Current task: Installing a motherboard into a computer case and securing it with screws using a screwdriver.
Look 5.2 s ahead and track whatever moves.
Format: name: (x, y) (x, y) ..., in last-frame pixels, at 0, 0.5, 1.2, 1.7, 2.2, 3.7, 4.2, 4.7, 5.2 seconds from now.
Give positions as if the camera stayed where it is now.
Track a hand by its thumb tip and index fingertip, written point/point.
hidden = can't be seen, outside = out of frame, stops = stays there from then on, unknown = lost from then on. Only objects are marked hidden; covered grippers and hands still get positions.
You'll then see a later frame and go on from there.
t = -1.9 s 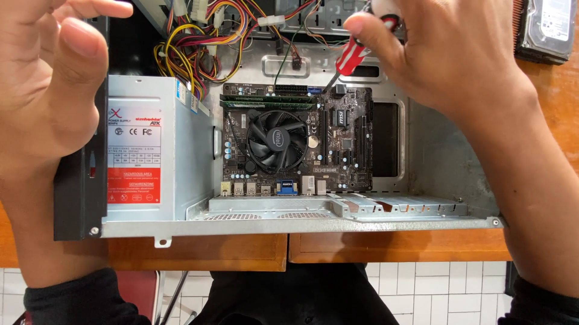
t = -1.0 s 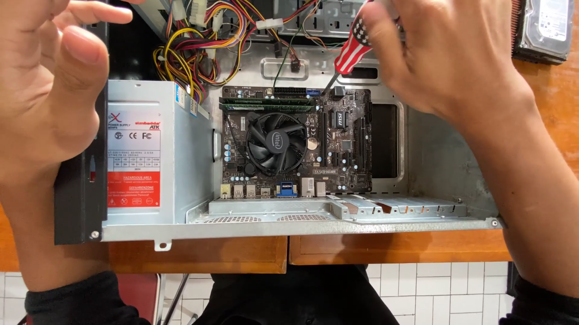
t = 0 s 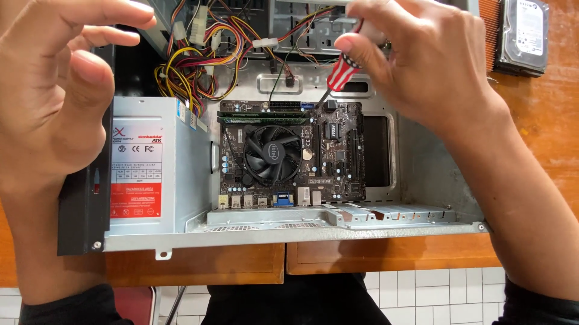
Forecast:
left hand: (91, 57)/(142, 19) (93, 57)/(140, 15) (94, 58)/(137, 18) (99, 59)/(141, 19) (98, 57)/(138, 16) (102, 59)/(143, 19) (107, 61)/(146, 21) stops
right hand: (339, 42)/(357, 15) (335, 41)/(356, 25) (362, 29)/outside (345, 42)/outside (336, 51)/(360, 32) (334, 59)/(362, 29) (340, 63)/(359, 28) (348, 64)/(350, 25) (339, 69)/(351, 36)

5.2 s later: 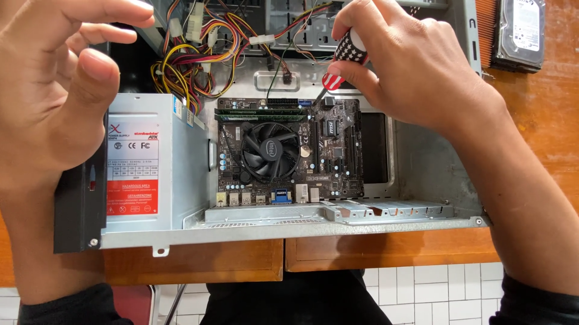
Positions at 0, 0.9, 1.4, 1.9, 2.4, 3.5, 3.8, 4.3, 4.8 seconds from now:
red and white stars-and-stripes screwdriver: (339, 70) (339, 70) (338, 71) (338, 69) (339, 70) (339, 71) (340, 72) (343, 69) (416, 30)
left hand: (101, 56)/(142, 19) (112, 58)/(150, 20) (184, 87)/(193, 58) (191, 96)/(189, 72) (189, 93)/(188, 71) (186, 96)/(189, 64) (187, 95)/(191, 64) (190, 98)/(194, 67) (191, 94)/(197, 70)
right hand: (335, 64)/(346, 31) (335, 65)/(344, 27) (336, 61)/(346, 23) (333, 60)/(347, 28) (332, 61)/(350, 29) (329, 61)/(352, 28) (332, 60)/(354, 27) (339, 57)/(358, 11) outside/(480, 23)

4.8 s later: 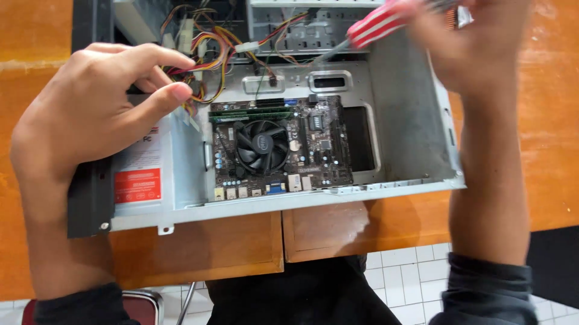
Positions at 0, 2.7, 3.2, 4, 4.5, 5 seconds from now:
red and white stars-and-stripes screwdriver: (375, 25) (467, 119) (508, 122) (460, 28) (242, 55) (202, 57)
right hand: outside/(426, 14) (449, 136)/(463, 121) (477, 131)/(493, 114) (376, 62)/(382, 65) (203, 88)/(220, 53) (160, 87)/(176, 56)

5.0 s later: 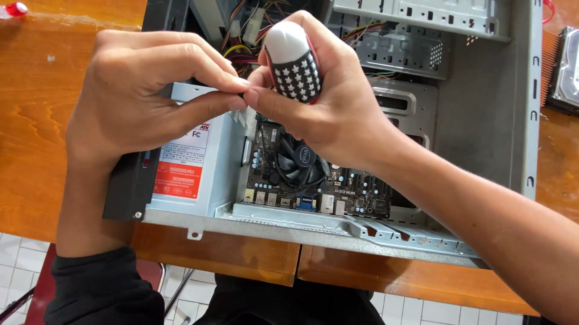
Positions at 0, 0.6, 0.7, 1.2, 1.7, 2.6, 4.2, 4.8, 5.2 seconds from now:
red and white stars-and-stripes screwdriver: (295, 70) (342, 43) (340, 22) (341, 20) (339, 20) (337, 19) (358, 40) (299, 113) (280, 132)
small black screw: (247, 89) (236, 82) (232, 76) (229, 69) (226, 64) (223, 57) (231, 97) (246, 137) hidden
left hand: (252, 102)/(236, 94) (250, 86)/(228, 80) (247, 80)/(225, 76) (241, 71)/(222, 64) (237, 66)/(219, 63) (238, 63)/(217, 56) (160, 20)/(188, 14) (222, 44)/(231, 22) (221, 60)/(229, 39)
right hand: (241, 96)/(267, 64) outside outside outside outside outside (467, 27)/(424, 36) (284, 125)/(299, 90) (260, 153)/(273, 117)

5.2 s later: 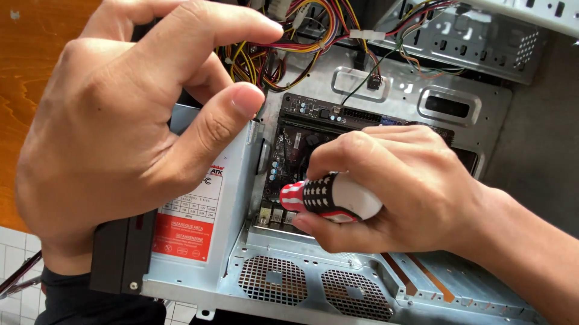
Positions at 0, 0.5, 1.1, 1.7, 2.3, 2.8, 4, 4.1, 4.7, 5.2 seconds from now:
red and white stars-and-stripes screwdriver: (324, 195) (316, 191) (300, 192) (265, 228) (247, 207) (254, 232) (268, 253) (263, 260) (263, 262) (266, 245)
left hand: (248, 95)/(259, 50) (256, 93)/(264, 43) (263, 103)/(270, 50) (268, 110)/(275, 60) (266, 146)/(294, 87) (219, 292)/(306, 129) (241, 228)/(328, 134) (246, 229)/(333, 129) (250, 219)/(330, 111) (233, 222)/(321, 102)
right hand: (295, 221)/(316, 173) (290, 212)/(310, 169) (302, 215)/(297, 167) (240, 229)/(267, 180) (236, 227)/(264, 170) (251, 258)/(244, 216) (244, 310)/(255, 256) (256, 301)/(240, 276) (270, 287)/(237, 277) outside/(248, 264)

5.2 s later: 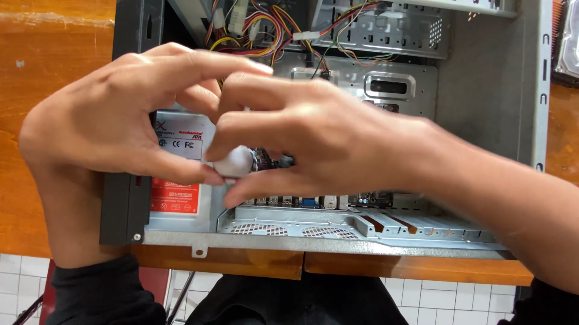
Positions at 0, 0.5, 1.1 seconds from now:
red and white stars-and-stripes screwdriver: (233, 163) (229, 167) (241, 152)
left hand: (212, 172)/(256, 58) (220, 183)/(256, 66) (228, 185)/(259, 62)
right hand: (228, 200)/(217, 163) (236, 190)/(218, 168) (236, 177)/(223, 158)

